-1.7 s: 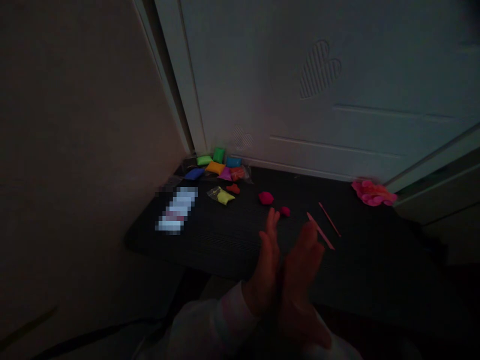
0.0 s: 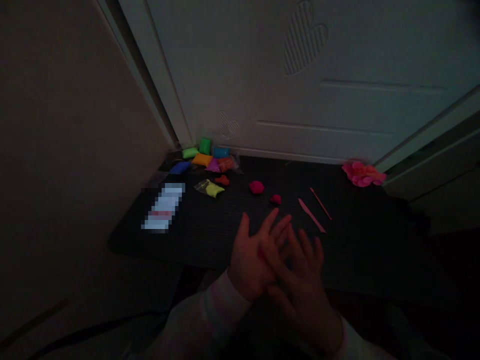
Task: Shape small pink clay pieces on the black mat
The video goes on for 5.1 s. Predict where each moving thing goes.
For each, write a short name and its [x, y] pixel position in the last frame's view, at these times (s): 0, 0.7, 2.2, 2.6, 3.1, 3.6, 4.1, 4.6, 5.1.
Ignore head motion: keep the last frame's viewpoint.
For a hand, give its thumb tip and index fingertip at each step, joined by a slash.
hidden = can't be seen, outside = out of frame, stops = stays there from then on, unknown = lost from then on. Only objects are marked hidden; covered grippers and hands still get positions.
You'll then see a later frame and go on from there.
small pink clay piece: [262, 252] [268, 248] [277, 234] stops
pink plastic clay knife: [311, 215] [311, 215] [289, 233] [288, 236] [286, 237] [283, 234] [299, 227] [297, 229] [310, 217]
left hand: [249, 213]/[279, 208] [252, 217]/[276, 213] [278, 236]/[277, 236] [278, 236]/[277, 236] [278, 237]/[279, 237] [276, 237]/[277, 238] [274, 222]/[275, 215] [282, 219]/[283, 221] [256, 182]/[260, 177]
right hand: [261, 292]/[259, 252] [273, 254]/[267, 243] [297, 247]/[291, 239] [294, 251]/[287, 243] [291, 254]/[283, 241] [292, 252]/[284, 239] [304, 244]/[294, 230] [298, 241]/[286, 226] [310, 230]/[305, 219]

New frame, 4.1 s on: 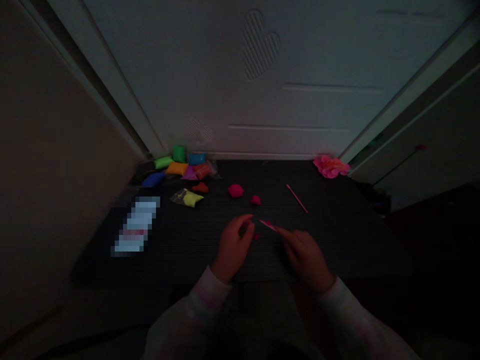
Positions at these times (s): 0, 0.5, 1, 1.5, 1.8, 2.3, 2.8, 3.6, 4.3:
pink plastic clay knife: [275, 228] [271, 231] [285, 216] [282, 218] stops
large pink clay lump: [235, 191] [235, 191] [238, 191] [235, 189] [235, 191] [228, 183] [220, 184] [211, 198] [219, 186]
left hand: [254, 225]/[255, 217] [260, 221]/[262, 222] [234, 187]/[238, 181] [237, 194]/[236, 183] [229, 193]/[238, 187] [222, 188]/[229, 179] [214, 181]/[218, 173] [201, 170]/[206, 190] [216, 178]/[215, 175]
right hand: [284, 241]/[275, 229] [278, 240]/[265, 228] [289, 226]/[284, 217] [289, 227]/[284, 220] stops

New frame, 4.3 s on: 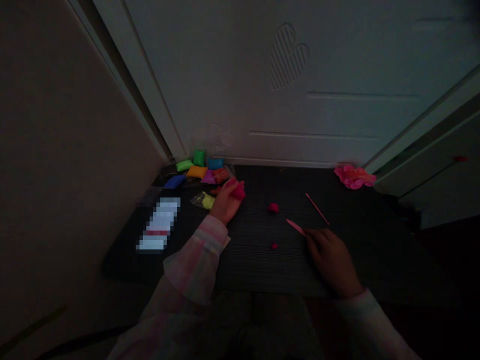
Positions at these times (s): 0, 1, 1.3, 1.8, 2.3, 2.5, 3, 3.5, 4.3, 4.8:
large pink clay lump: [238, 191] [237, 194] [239, 190] [238, 196] [232, 195] [227, 196] [236, 197] [242, 189] [234, 195] [244, 193]
left hand: [235, 183]/[234, 180] [233, 184]/[240, 184] [239, 185]/[243, 178] [242, 188]/[241, 185] [230, 186]/[233, 184] [221, 180]/[230, 190] [240, 187]/[237, 184] [239, 186]/[240, 177] [235, 180]/[237, 184] [244, 187]/[245, 183]

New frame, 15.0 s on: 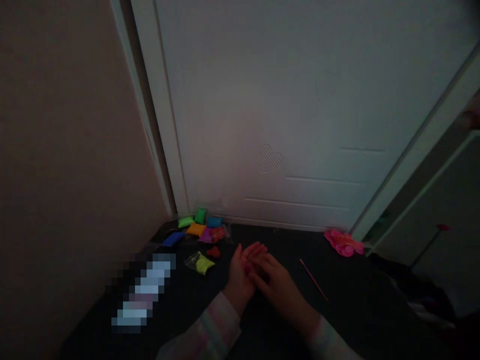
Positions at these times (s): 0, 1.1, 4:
small pink clay piece: [248, 266] [295, 236] hidden
left hand: [246, 245]/[258, 244] [272, 250]/[272, 238] [268, 219]/[277, 242]
right hand: [253, 272]/[245, 264] [299, 236]/[299, 230] [284, 253]/[280, 237]

